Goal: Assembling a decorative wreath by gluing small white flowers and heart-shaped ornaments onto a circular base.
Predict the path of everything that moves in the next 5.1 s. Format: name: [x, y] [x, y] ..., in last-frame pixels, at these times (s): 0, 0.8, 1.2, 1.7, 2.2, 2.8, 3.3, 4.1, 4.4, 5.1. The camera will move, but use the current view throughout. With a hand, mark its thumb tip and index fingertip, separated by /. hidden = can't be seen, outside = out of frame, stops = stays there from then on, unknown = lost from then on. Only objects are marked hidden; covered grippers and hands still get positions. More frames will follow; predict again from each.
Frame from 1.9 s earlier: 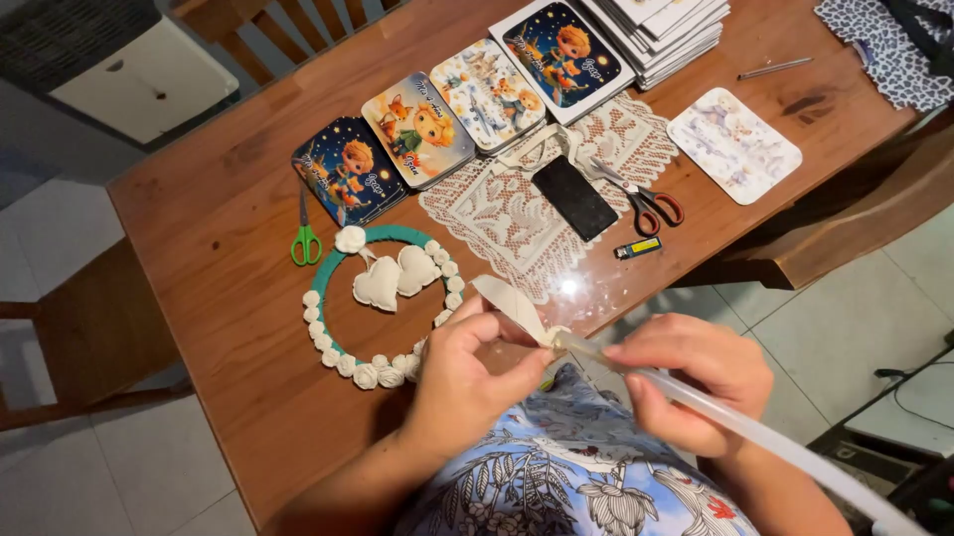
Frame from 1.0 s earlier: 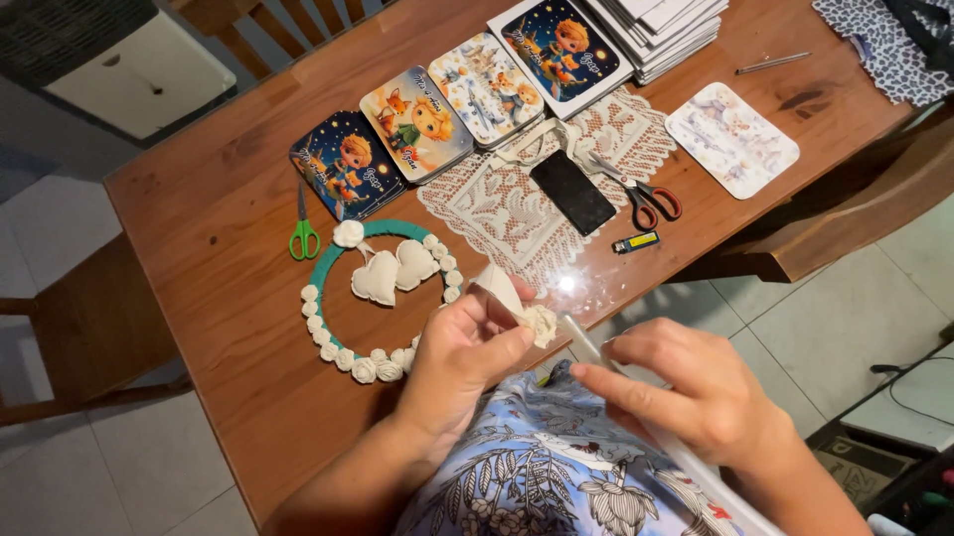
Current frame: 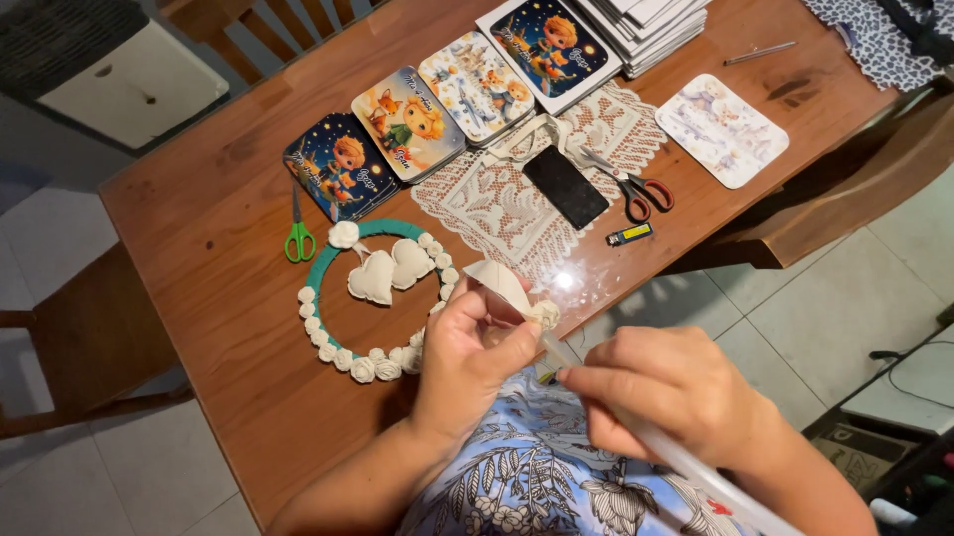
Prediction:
white fabric flower with loose strip: [541, 314] [511, 294] [522, 283] [532, 284] [569, 292] [590, 351] [587, 368] [597, 383] [600, 392] [596, 401]
long translucent glue stick: [671, 451] [530, 261] [540, 257] stops
left hand: [538, 327]/[526, 321] [497, 307]/[492, 299] [518, 295]/[508, 293] [517, 297]/[516, 282] [537, 360]/[528, 357] [570, 360]/[584, 331] [580, 346]/[569, 358] [593, 369]/[568, 361] [593, 415]/[589, 384] [595, 424]/[591, 402]
right hand: [585, 406]/[568, 374] [548, 277]/[573, 272] [545, 303]/[533, 307] [568, 318]/[546, 299] [574, 296]/[590, 293] [597, 357]/[607, 351] [589, 376]/[601, 357] [607, 389]/[610, 374] [610, 396]/[613, 378] [614, 411]/[615, 398]

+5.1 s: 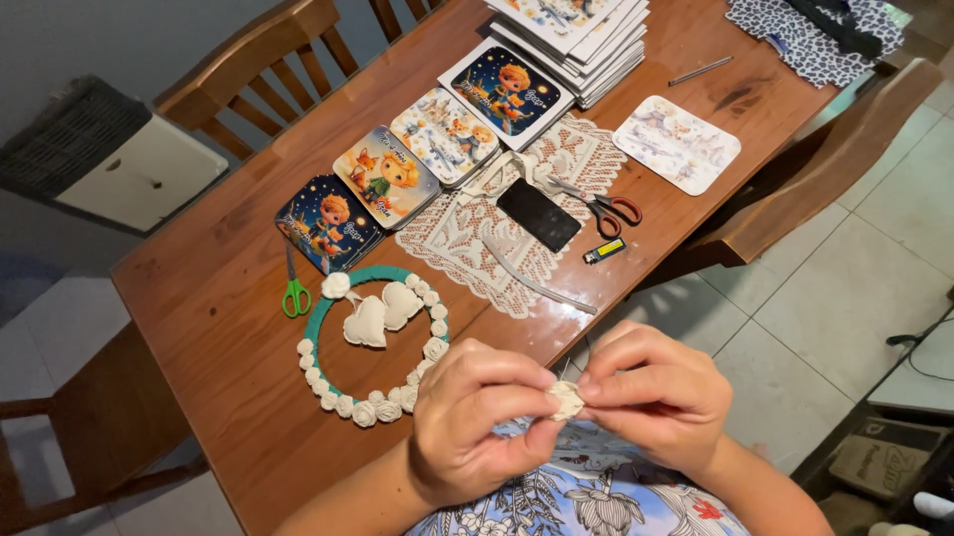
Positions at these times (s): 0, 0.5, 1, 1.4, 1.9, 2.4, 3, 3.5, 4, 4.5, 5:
white fabric flower with loose strip: [563, 400] [560, 419] [540, 421] [499, 391] [470, 367] [454, 353] [437, 346] [449, 342] [464, 358] [477, 372] [464, 364]
long translucent glue stick: [531, 284] [531, 284] [531, 284] [531, 284] [531, 284] [531, 284] [537, 293] [643, 404] [604, 429] [623, 440] [692, 426]
left hand: [559, 419]/[554, 400] [556, 427]/[545, 418] [528, 424]/[523, 408] [492, 390]/[488, 384] [453, 370]/[464, 370] [443, 361]/[449, 353] [419, 344]/[430, 349] [424, 348]/[443, 339] [445, 357]/[461, 352] [463, 365]/[471, 362] [443, 359]/[457, 356]
right hand: [585, 409]/[584, 396] [604, 424]/[585, 402] [600, 411]/[568, 404] [601, 296]/[621, 282] [579, 322]/[590, 306] [582, 271]/[585, 262] [583, 311]/[598, 309] [547, 410]/[554, 388] [530, 426]/[521, 401] [533, 426]/[541, 406] [555, 431]/[555, 417]

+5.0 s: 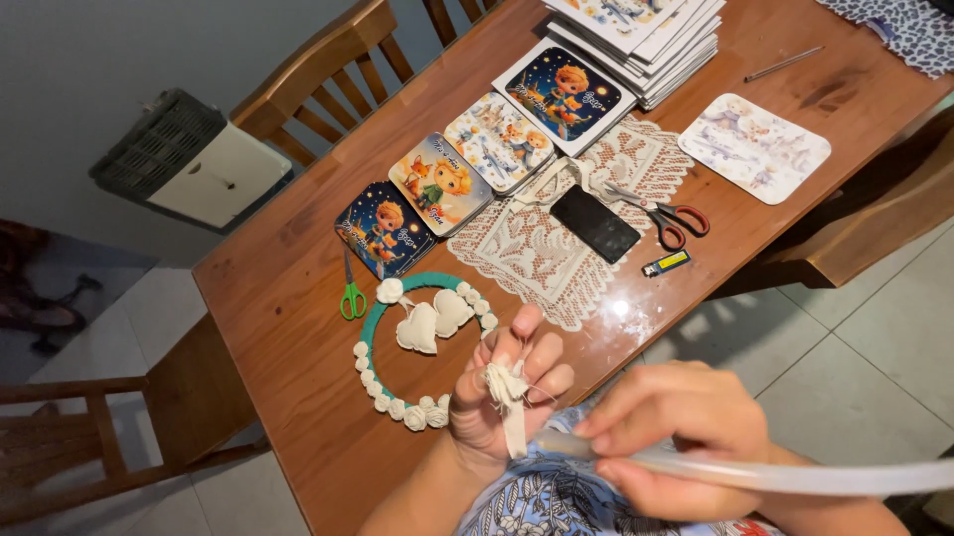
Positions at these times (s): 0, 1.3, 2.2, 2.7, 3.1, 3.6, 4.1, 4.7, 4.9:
white fabric flower with loose strip: [505, 386] [464, 372] [503, 370] [505, 377] stops
long translucent glue stick: [753, 476] [620, 297] stops
black and yellow lighter: [666, 264] [665, 255] [674, 372] [672, 369] [672, 371] [667, 366] [666, 365] [690, 334] [662, 283]
left hand: [484, 381]/[499, 377] [446, 372]/[455, 365] [490, 365]/[491, 364] [494, 372]/[496, 370] [494, 374]/[496, 372] [495, 374]/[494, 374] [496, 377]/[494, 375] [491, 375]/[490, 375] [498, 379]/[497, 377]
right hand: [598, 467]/[599, 452] [637, 283]/[652, 283] [673, 358]/[659, 383] [673, 360]/[660, 383] [666, 366]/[659, 380] [667, 357]/[651, 378] [669, 356]/[649, 377] [700, 347]/[692, 345] [649, 289]/[666, 290]

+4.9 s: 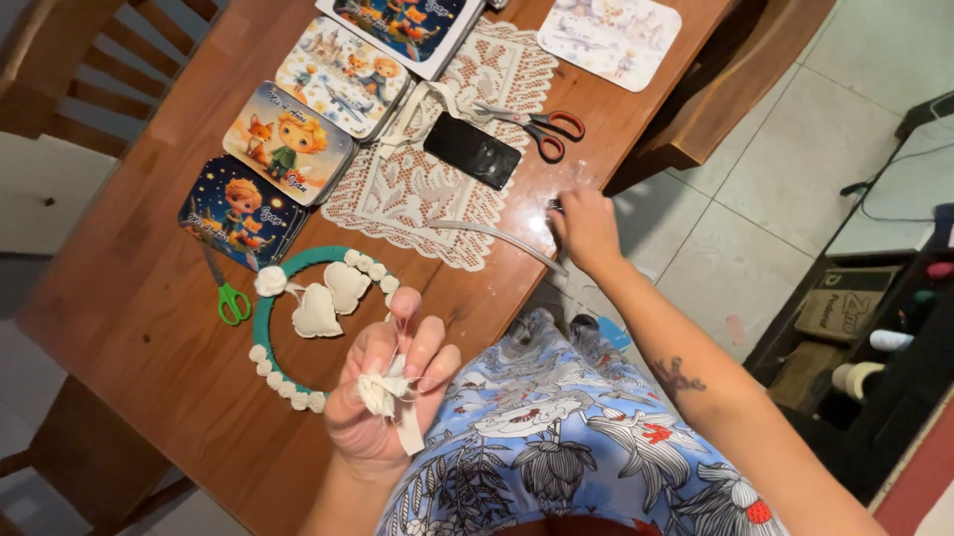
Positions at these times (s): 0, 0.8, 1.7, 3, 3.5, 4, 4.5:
white fabric flower with loose strip: [383, 392] [333, 392] [367, 409] [417, 444] [398, 448] [376, 413] [411, 418]
long translucent glue stick: [507, 237] [609, 187] [542, 455] [429, 262] stops
black and yellow lighter: [555, 207] [507, 219] stops
left hand: [369, 395]/[375, 386] [300, 408]/[328, 391] [343, 414]/[357, 395] [410, 476]/[401, 455] [388, 464]/[389, 438] [366, 423]/[364, 411] [408, 452]/[403, 436]
right hand: [548, 213]/[565, 209] [546, 236]/[549, 238] [459, 479]/[450, 452] [480, 366]/[462, 364] [437, 419]/[465, 410] [447, 422]/[463, 401] [446, 429]/[438, 410]

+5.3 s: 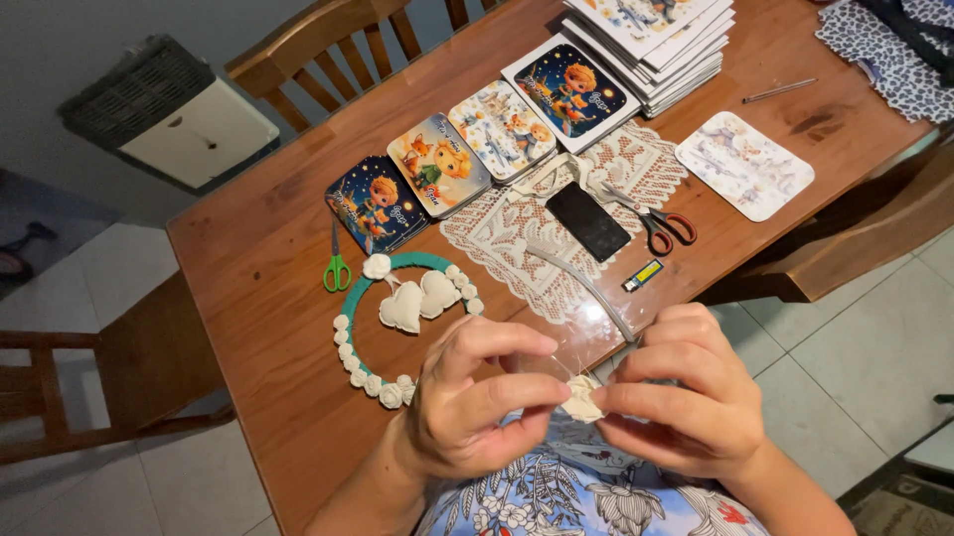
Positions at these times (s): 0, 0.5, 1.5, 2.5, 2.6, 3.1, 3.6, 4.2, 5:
white fabric flower with loose strip: [581, 398] [584, 402] [629, 401] [637, 399] [635, 400] [631, 404] [621, 383] [626, 398] [624, 396]
left hand: [548, 388]/[563, 390] [564, 409]/[566, 391] [457, 339]/[395, 316] [613, 367]/[613, 386] [615, 374]/[610, 397] [623, 389]/[612, 372] [621, 387]/[625, 377] [599, 372]/[597, 386] [625, 406]/[615, 387]
right hand: [597, 422]/[599, 392] [591, 410]/[593, 390] [636, 415]/[647, 400] [648, 415]/[658, 395] [644, 414]/[657, 398] [633, 413]/[645, 392] [621, 397]/[638, 351] [635, 412]/[638, 387] [629, 409]/[633, 385]

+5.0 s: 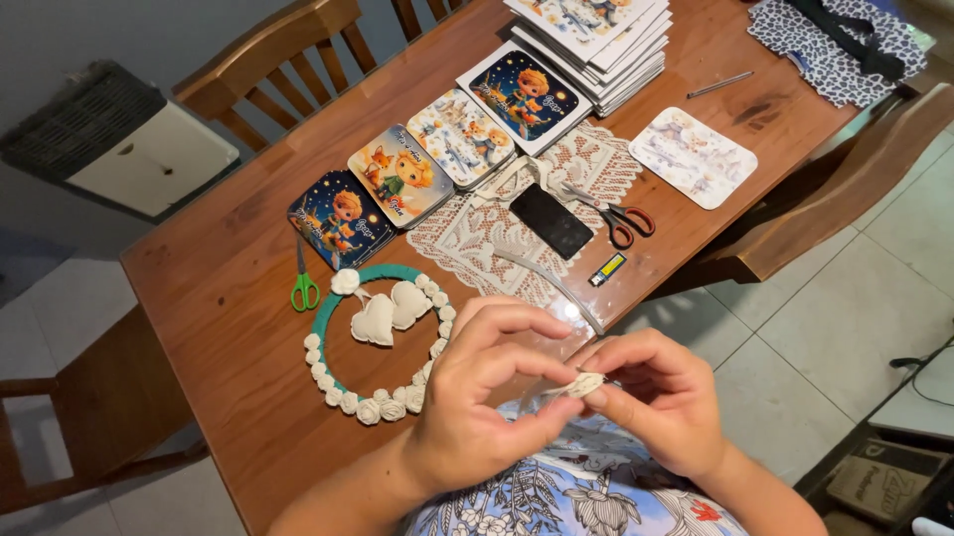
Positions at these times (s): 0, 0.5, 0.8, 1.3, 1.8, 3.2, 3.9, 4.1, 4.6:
white fabric flower with loose strip: [583, 384] [580, 385] [586, 388] [580, 398] [574, 394] [575, 393] [582, 408] [584, 392] [593, 400]
left hand: [581, 393]/[569, 376] [578, 404]/[570, 367] [568, 381]/[575, 373] [573, 384]/[554, 399] [569, 373]/[552, 395] [552, 378]/[551, 388] [566, 401]/[546, 411] [572, 398]/[579, 354] [577, 416]/[588, 390]
right hand: [591, 397]/[593, 373] [592, 396]/[596, 380] [593, 395]/[599, 381] [589, 402]/[595, 390] [587, 399]/[588, 385] [589, 398]/[586, 382] [589, 409]/[583, 397] [598, 396]/[590, 382] [606, 401]/[599, 388]

